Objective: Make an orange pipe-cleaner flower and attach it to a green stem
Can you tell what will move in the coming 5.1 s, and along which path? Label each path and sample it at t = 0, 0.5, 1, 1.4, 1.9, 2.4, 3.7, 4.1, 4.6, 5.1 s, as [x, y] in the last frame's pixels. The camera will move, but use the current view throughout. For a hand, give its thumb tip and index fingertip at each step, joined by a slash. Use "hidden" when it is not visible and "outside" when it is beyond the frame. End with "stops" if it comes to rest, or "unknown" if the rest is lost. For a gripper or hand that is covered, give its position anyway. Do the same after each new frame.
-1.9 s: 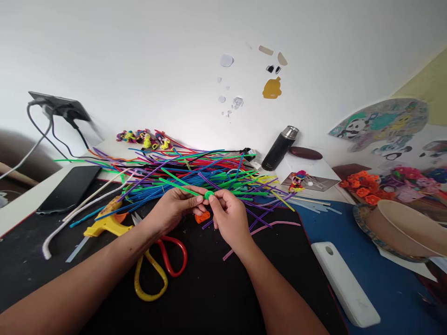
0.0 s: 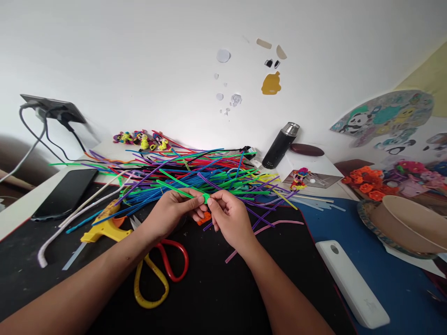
left hand: [210, 202]/[205, 205] [215, 207]/[207, 209] [211, 201]/[202, 206] [211, 206]/[207, 204] [210, 203]/[203, 205] [214, 212]/[208, 209] [208, 206]/[201, 207] [211, 204]/[203, 205] [210, 202]/[203, 204] [213, 205]/[206, 207]

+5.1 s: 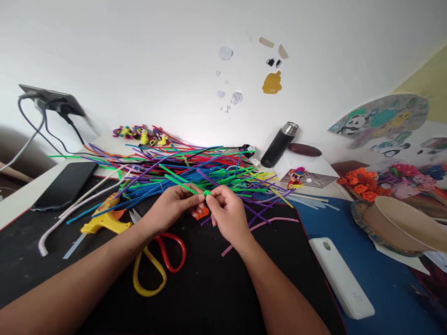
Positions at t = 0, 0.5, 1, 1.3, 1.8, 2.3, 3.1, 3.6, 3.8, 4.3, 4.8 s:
green pipe cleaner with coiled end: [206, 194] [202, 198] [203, 194] [205, 192] [205, 193] [204, 193] [204, 194] [204, 198] [202, 200] [202, 203] [204, 197]
left hand: [211, 200]/[204, 202] [205, 200]/[202, 201] [207, 196]/[203, 198] [208, 199]/[205, 199] [207, 198]/[203, 198] [208, 198]/[201, 198] [209, 198]/[201, 197] [188, 172]/[193, 172] [204, 197]/[202, 197] [206, 201]/[202, 200] [207, 199]/[202, 198]
right hand: [205, 195]/[210, 201] [202, 200]/[207, 207] [201, 197]/[205, 200] [205, 195]/[207, 200] [204, 196]/[207, 201] [203, 196]/[205, 202] [203, 196]/[205, 202] [204, 196]/[208, 203] [202, 200]/[205, 205] stops

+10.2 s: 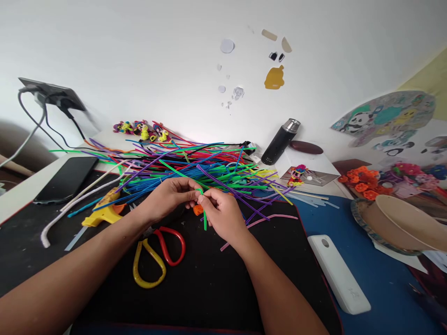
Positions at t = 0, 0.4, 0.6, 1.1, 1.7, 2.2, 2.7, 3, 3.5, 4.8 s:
left hand: [206, 196]/[201, 194] [206, 196]/[198, 193] [205, 197]/[195, 191] [202, 190]/[195, 191] [204, 190]/[195, 190] [202, 188]/[194, 189] [204, 189]/[194, 189] [201, 187]/[193, 187] [198, 181]/[189, 182] [204, 214]/[200, 208]
right hand: [199, 197]/[199, 206] [199, 195]/[200, 205] [198, 196]/[200, 205] [200, 195]/[199, 205] [201, 195]/[200, 205] [202, 193]/[202, 202] [202, 194]/[201, 203] [200, 196]/[198, 205] [195, 201]/[194, 211] [221, 178]/[217, 185]

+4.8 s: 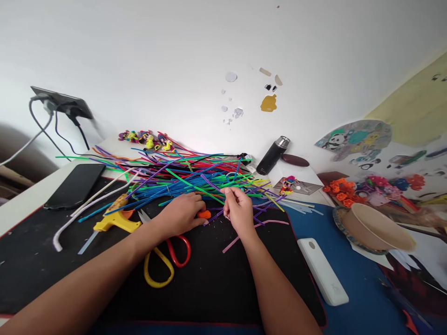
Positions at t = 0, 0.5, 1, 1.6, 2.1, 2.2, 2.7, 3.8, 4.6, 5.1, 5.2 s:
orange pipe-cleaner flower: [204, 215] [187, 177] [209, 215] [217, 261] [252, 298] [258, 306] [250, 310] [169, 172] [194, 179] [188, 186] [187, 184]
yellow hot glue gun: [116, 217] [116, 217] [114, 218] [103, 221] [146, 190] [155, 185] [174, 178] [250, 180] [231, 184] [220, 189] [220, 188]
left hand: [206, 219]/[202, 214] [194, 178]/[190, 180] [216, 229]/[215, 214] [215, 298]/[216, 259] [249, 324]/[253, 291] [257, 325]/[264, 303] outside/[265, 314] [173, 169]/[172, 178] [199, 183]/[195, 177] [194, 189]/[187, 185] [193, 188]/[186, 184]
right hand: [224, 187]/[219, 193] [212, 186]/[208, 193] [123, 226]/[137, 214] [101, 233]/[109, 223] [143, 191]/[151, 193] [154, 188]/[158, 195] [173, 184]/[169, 196] [240, 179]/[236, 181] [230, 183]/[218, 187] [215, 189]/[209, 198] [216, 189]/[209, 200]

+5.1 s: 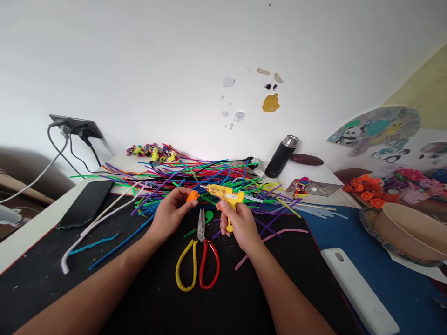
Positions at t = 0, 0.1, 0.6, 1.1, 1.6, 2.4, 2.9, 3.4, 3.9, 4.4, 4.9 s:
orange pipe-cleaner flower: [193, 196] [192, 195] [199, 199] [207, 209] [207, 210] [207, 211] [210, 208] [209, 212] [210, 214] [210, 216] [207, 210]
left hand: [199, 199]/[193, 195] [198, 198]/[192, 194] [204, 202]/[203, 201] [214, 213]/[210, 210] [213, 213]/[209, 210] [214, 216]/[210, 211] [211, 209]/[210, 210] [210, 206]/[208, 211] [212, 208]/[209, 212] [213, 212]/[212, 215] [210, 207]/[209, 209]
right hand: [221, 198]/[216, 208] [222, 198]/[217, 210] [222, 197]/[218, 209] [213, 203]/[214, 209] [213, 203]/[214, 212] [214, 203]/[214, 211] [218, 201]/[216, 213] [216, 202]/[216, 214] [216, 203]/[218, 217] [213, 206]/[216, 214] [218, 201]/[217, 209]

